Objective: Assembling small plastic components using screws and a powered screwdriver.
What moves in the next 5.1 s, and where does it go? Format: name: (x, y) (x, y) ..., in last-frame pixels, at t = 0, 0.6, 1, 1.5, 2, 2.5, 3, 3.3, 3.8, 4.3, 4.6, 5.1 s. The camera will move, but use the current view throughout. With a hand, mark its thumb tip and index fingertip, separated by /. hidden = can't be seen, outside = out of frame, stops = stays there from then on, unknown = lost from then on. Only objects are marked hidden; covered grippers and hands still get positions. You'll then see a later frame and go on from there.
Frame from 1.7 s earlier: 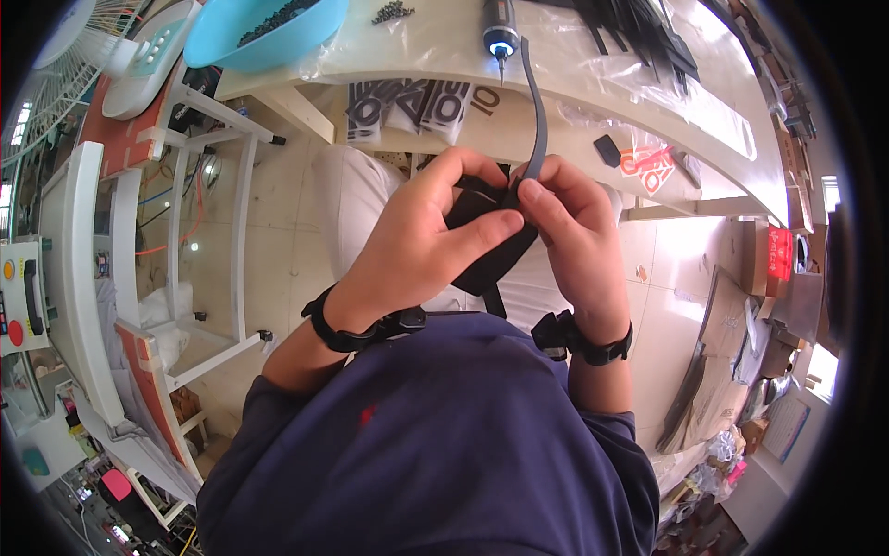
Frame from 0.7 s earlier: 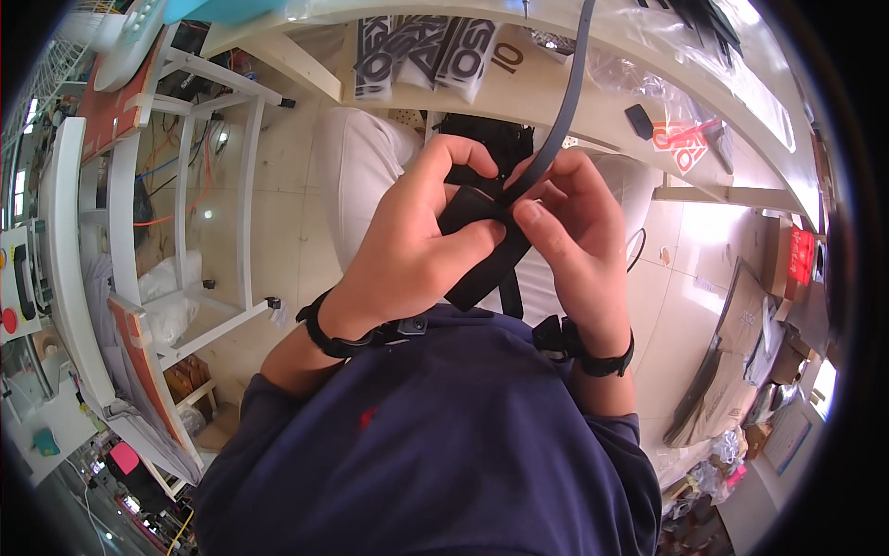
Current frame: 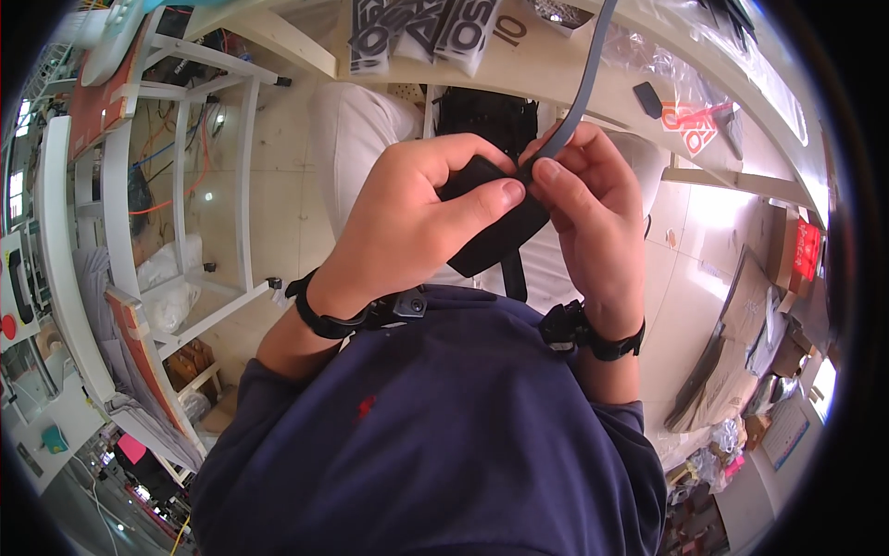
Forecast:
black luggage tag: (492, 222) (495, 223) (488, 206) (316, 187) (296, 197) (303, 177) (292, 132) (306, 170) (402, 211) (395, 195) (424, 204) (424, 200)
thin black strap: (583, 90) (583, 83) (582, 63) (307, 48) (300, 70) (307, 55) (283, 42) (264, 46) (356, 38) (428, 65) (459, 66) (457, 49)
small metal screw post: hidden hidden hidden hidden hidden hidden hidden outside (352, 132) (393, 172) hidden hidden
left hand: (504, 191)/(504, 183) (506, 186)/(513, 181) (492, 187)/(500, 176) (292, 200)/(298, 184) (285, 199)/(276, 185) (292, 179)/(291, 163) (286, 142)/(302, 122) (260, 140)/(283, 132) (320, 174)/(357, 165) (373, 199)/(400, 174) (398, 183)/(415, 165) (423, 170)/(428, 154)
right hand: (545, 162)/(542, 139) (541, 163)/(542, 135) (533, 158)/(538, 122) outside outside outside outside outside (380, 141)/(372, 124) (439, 168)/(436, 157) (448, 165)/(469, 145) (450, 157)/(463, 134)

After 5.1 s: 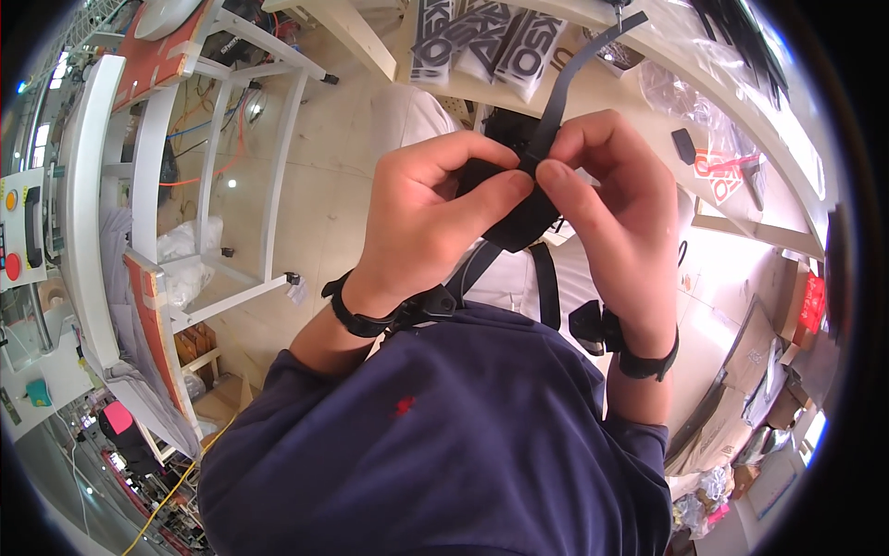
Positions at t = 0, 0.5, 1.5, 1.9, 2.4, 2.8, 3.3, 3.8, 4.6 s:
black luggage tag: (514, 208) (516, 206) (521, 183) (503, 161) (478, 138) (458, 129) (505, 142) (545, 172) (545, 169)
thin black strap: (565, 76) (557, 72) (542, 37) (510, 83) (465, 58) (427, 63) (449, 52) (504, 61) (505, 54)
small dark screw: hidden hidden hidden hidden hidden outside (505, 96) (546, 129) (545, 120)
left hand: (516, 180)/(518, 167) (517, 173)/(525, 164) (520, 143)/(524, 138) (495, 139)/(504, 119) (468, 125)/(480, 108) (443, 109)/(453, 87) (483, 114)/(487, 84) (524, 131)/(543, 100) (518, 120)/(530, 92)
right hand: (548, 172)/(560, 153) (544, 152)/(558, 124) (544, 133)/(548, 104) (524, 127)/(541, 102) outside outside (521, 102)/(511, 77) (558, 141)/(561, 122) (555, 134)/(567, 120)

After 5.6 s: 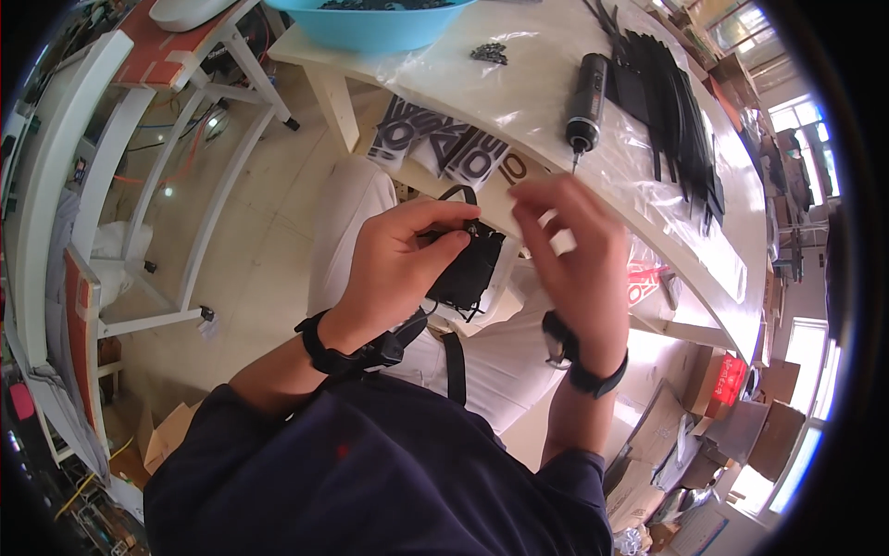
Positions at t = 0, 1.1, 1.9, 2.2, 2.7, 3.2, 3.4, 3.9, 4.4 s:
black luggage tag: (465, 264) (708, 33) (627, 86) stops
thin black strap: (464, 189) (742, 42) (614, 28) stops
black luggage tag: hidden (742, 213) (720, 201) (656, 175) (562, 220) (584, 273) (581, 290) (574, 294) (570, 304)
thin black strap: hidden hidden hidden hidden (654, 150) (655, 174) (639, 194) (639, 214) (631, 208)
right hand: (531, 206)/(531, 188) (598, 256)/(591, 264) (726, 196)/(726, 181) (639, 220)/(650, 184) (651, 174)/(655, 170) (655, 212)/(644, 213) (618, 244)/(608, 245) (606, 263)/(596, 271) (582, 295)/(573, 285)

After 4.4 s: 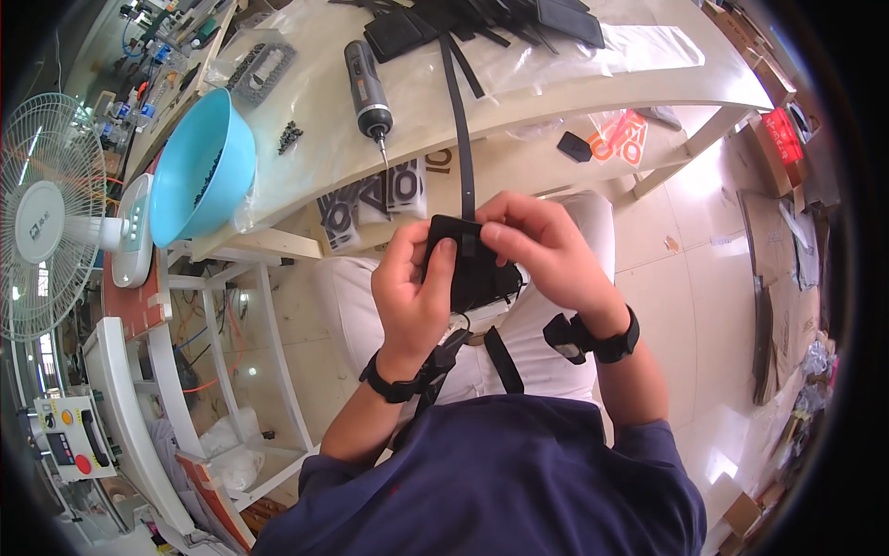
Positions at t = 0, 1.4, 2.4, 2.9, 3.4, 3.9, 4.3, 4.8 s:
black luggage tag: (461, 261) (490, 269) (390, 314) (343, 331) (333, 332) (353, 307) (423, 306) (393, 292)
thin black strap: (460, 125) (468, 147) (415, 196) (363, 227) (350, 232) (353, 201) (424, 211) (494, 215)
small metal screw post: hidden hidden hidden hidden (292, 145) (390, 264) (446, 293) (458, 312)
left hand: (447, 242)/(442, 228) (476, 263)/(481, 234) (401, 304)/(411, 294) (357, 327)/(362, 317) (342, 324)/(348, 315) (366, 300)/(378, 290) (423, 306)/(424, 294) (435, 330)/(435, 312)
right hand: (483, 238)/(477, 234) (493, 237)/(500, 218) (443, 233)/(418, 220) (295, 127)/(296, 128) (294, 135)/(296, 133) (400, 272)/(399, 264) (455, 290)/(454, 285) (474, 331)/(456, 327)

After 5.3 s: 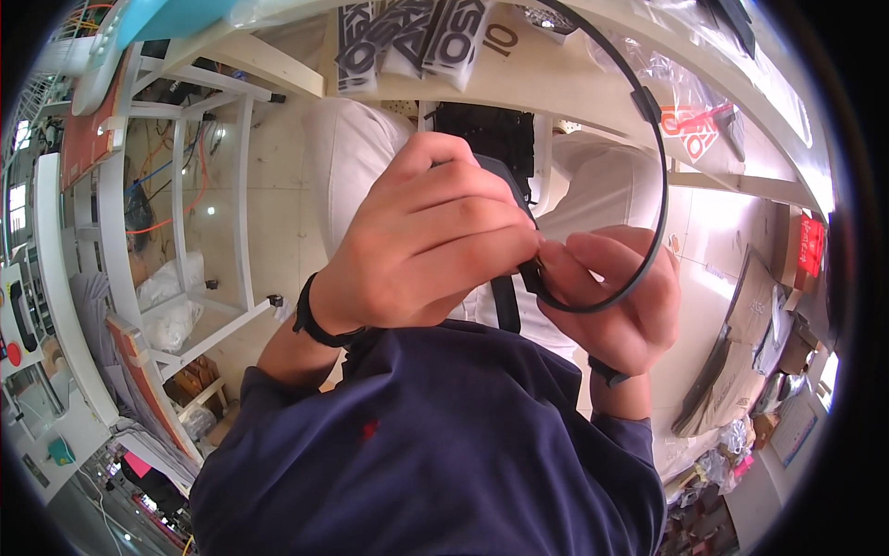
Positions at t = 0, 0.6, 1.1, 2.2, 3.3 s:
black luggage tag: (500, 181) (521, 246) (488, 224) (493, 241) (461, 124)
thin black strap: (663, 167) (641, 192) (544, 128) (517, 129) (456, 82)
left hand: (504, 254)/(525, 227) (495, 243)/(513, 229) (512, 217)/(508, 197) (500, 201)/(502, 191) (463, 150)/(468, 140)
right hand: (543, 254)/(547, 263) (529, 241)/(549, 241) (536, 206)/(544, 200) (522, 194)/(525, 184) (670, 40)/(680, 35)

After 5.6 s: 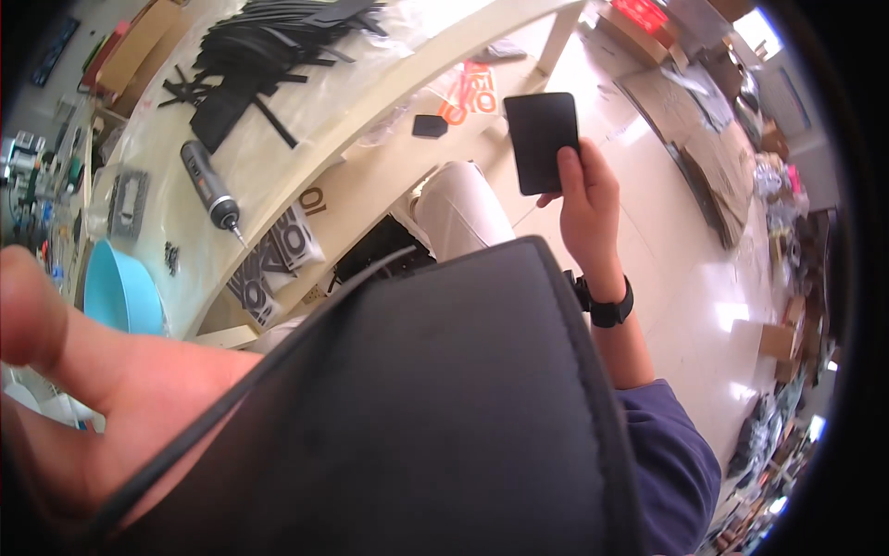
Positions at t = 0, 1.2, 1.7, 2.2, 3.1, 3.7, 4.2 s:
black luggage tag: (431, 410) hidden hidden hidden (294, 343) (262, 365) (244, 358)
thin black strap: (243, 389) hidden hidden hidden (246, 308) (218, 340) (209, 359)
black luggage tag: (543, 142) (623, 95) (517, 89) (366, 107) (260, 57) hidden hidden
small dark screw: hidden hidden hidden hidden hidden (179, 222) (228, 363)
right hand: (564, 147)/(550, 154) (621, 140)/(616, 124) (530, 120)/(520, 111) (413, 125)/(403, 109) (228, 163)/(230, 146) (182, 222)/(179, 213) (234, 357)/(217, 357)

